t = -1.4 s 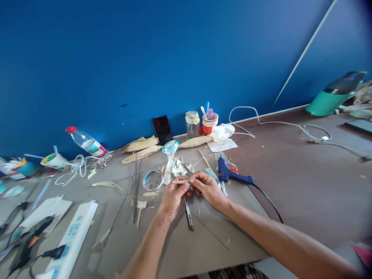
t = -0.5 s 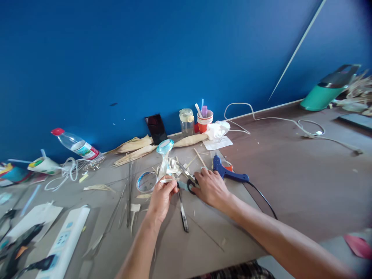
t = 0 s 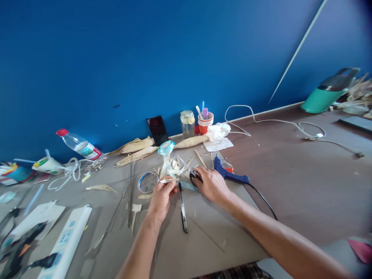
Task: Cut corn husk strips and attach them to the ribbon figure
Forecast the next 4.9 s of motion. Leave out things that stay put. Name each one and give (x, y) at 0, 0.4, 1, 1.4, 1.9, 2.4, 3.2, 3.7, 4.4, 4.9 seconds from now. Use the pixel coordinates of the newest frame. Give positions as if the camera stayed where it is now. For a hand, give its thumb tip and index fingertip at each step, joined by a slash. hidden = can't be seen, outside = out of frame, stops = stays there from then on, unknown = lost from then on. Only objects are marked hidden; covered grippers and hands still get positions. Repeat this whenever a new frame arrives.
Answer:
black-handled scissors: (192, 175) (188, 179) (185, 188) (185, 190) (184, 190) (188, 189) (192, 178) (190, 184) (186, 194) (187, 194)
small corn husk strip: (166, 181) (165, 180) (165, 180) (165, 180) (165, 180) (163, 180) (177, 183) (174, 181) (170, 179) (169, 179)
left hand: (177, 181)/(174, 182) (174, 179)/(172, 182) (172, 179)/(171, 181) (173, 180)/(171, 183) (173, 180)/(172, 183) (171, 179)/(170, 182) (186, 189)/(184, 187) (179, 184)/(179, 186) (173, 183)/(174, 184) (173, 183)/(173, 183)
right hand: (196, 178)/(195, 175) (189, 188)/(184, 180) (188, 198)/(182, 187) (186, 200)/(181, 189) (186, 199)/(181, 188) (185, 195)/(182, 185) (184, 187)/(187, 175) (186, 194)/(184, 181) (189, 203)/(183, 193) (189, 203)/(183, 193)

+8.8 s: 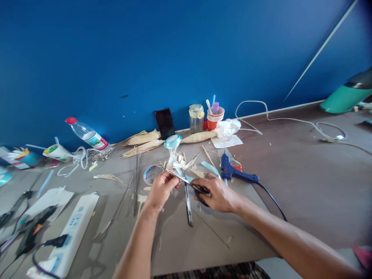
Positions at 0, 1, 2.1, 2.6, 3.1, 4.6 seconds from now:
black-handled scissors: (192, 185) (192, 185) (193, 186) (194, 186) (201, 175) (202, 166)
right hand: (198, 193)/(191, 188) (198, 192)/(192, 188) (197, 194)/(191, 189) (197, 193)/(191, 189) (202, 178)/(202, 161) (201, 169)/(197, 163)

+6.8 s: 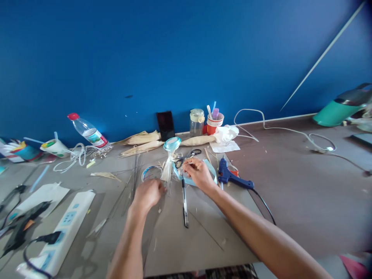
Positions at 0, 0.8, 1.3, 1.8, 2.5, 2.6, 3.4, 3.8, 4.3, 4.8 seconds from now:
utility knife: (185, 207) (185, 207) (185, 207) (185, 207) (185, 207) (185, 207) (188, 204) (210, 191) stops
wide pale corn husk piece: (167, 170) (169, 160) (171, 163) (173, 159) (170, 158) (170, 158) (167, 162) (166, 163) (172, 166) (169, 168)
long thin wire: hidden (170, 175) (177, 174) (170, 171) (168, 170) (168, 170) (172, 185) (168, 182) (165, 173) (157, 170)
left hand: (163, 186)/(160, 191) (168, 178)/(168, 182) (183, 182)/(183, 184) (172, 172)/(172, 173) (171, 172)/(170, 170) (172, 173)/(171, 171) (168, 193)/(173, 197) (166, 186)/(169, 190) (164, 174)/(167, 173) (156, 171)/(159, 170)
right hand: (184, 165)/(183, 167) (176, 176)/(176, 179) (181, 169)/(180, 173) (185, 168)/(184, 172) (190, 164)/(187, 167) (193, 161)/(190, 163) (196, 159)/(193, 160) (194, 158)/(192, 160) (181, 188)/(181, 192) (170, 199)/(172, 200)

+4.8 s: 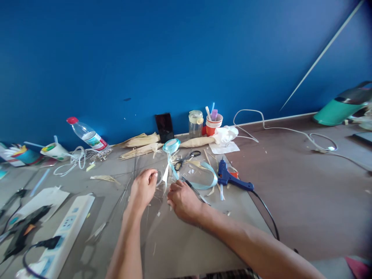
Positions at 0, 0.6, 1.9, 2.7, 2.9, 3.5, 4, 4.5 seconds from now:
small corn husk strip: hidden hidden hidden hidden (174, 196) (213, 156) (238, 142) (191, 193)
wide pale corn husk piece: (166, 173) (165, 174) (166, 164) (169, 162) (165, 160) (158, 161) (146, 159) (157, 163)
long thin wire: (156, 174) (155, 174) (159, 175) (161, 175) (156, 175) (150, 173) (140, 172) (169, 180)
left hand: (155, 174)/(158, 173) (154, 177)/(156, 175) (161, 172)/(161, 179) (162, 173)/(163, 178) (159, 171)/(160, 177) (153, 170)/(154, 176) (144, 168)/(145, 172) (165, 175)/(172, 178)
right hand: (169, 202)/(171, 204) (178, 182)/(175, 186) (172, 207)/(173, 211) (168, 196)/(169, 199) (171, 190)/(172, 193) (214, 153)/(215, 154) (236, 138)/(239, 141) (192, 186)/(190, 189)

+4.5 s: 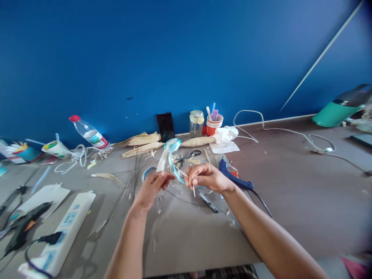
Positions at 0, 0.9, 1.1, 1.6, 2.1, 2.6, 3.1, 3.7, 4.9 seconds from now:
small corn husk strip: (194, 189) (189, 187) (190, 186) (185, 189) (187, 185) (190, 182) (193, 173) (193, 165) (186, 165)
long thin wire: (171, 177) (164, 172) (165, 173) (164, 172) (165, 169) (163, 171) (175, 179) (169, 172) (173, 170)
left hand: (168, 172)/(173, 176) (168, 171)/(166, 177) (169, 173)/(165, 182) (164, 175)/(164, 182) (169, 170)/(165, 165) (169, 170)/(167, 173) (180, 180)/(175, 186) (171, 172)/(166, 180) (172, 171)/(169, 179)
right hand: (194, 182)/(192, 185) (186, 179)/(186, 183) (187, 178)/(187, 182) (183, 182)/(183, 187) (185, 178)/(184, 183) (188, 174)/(187, 178) (192, 168)/(193, 173) (195, 159)/(196, 161) (185, 167)/(184, 166)

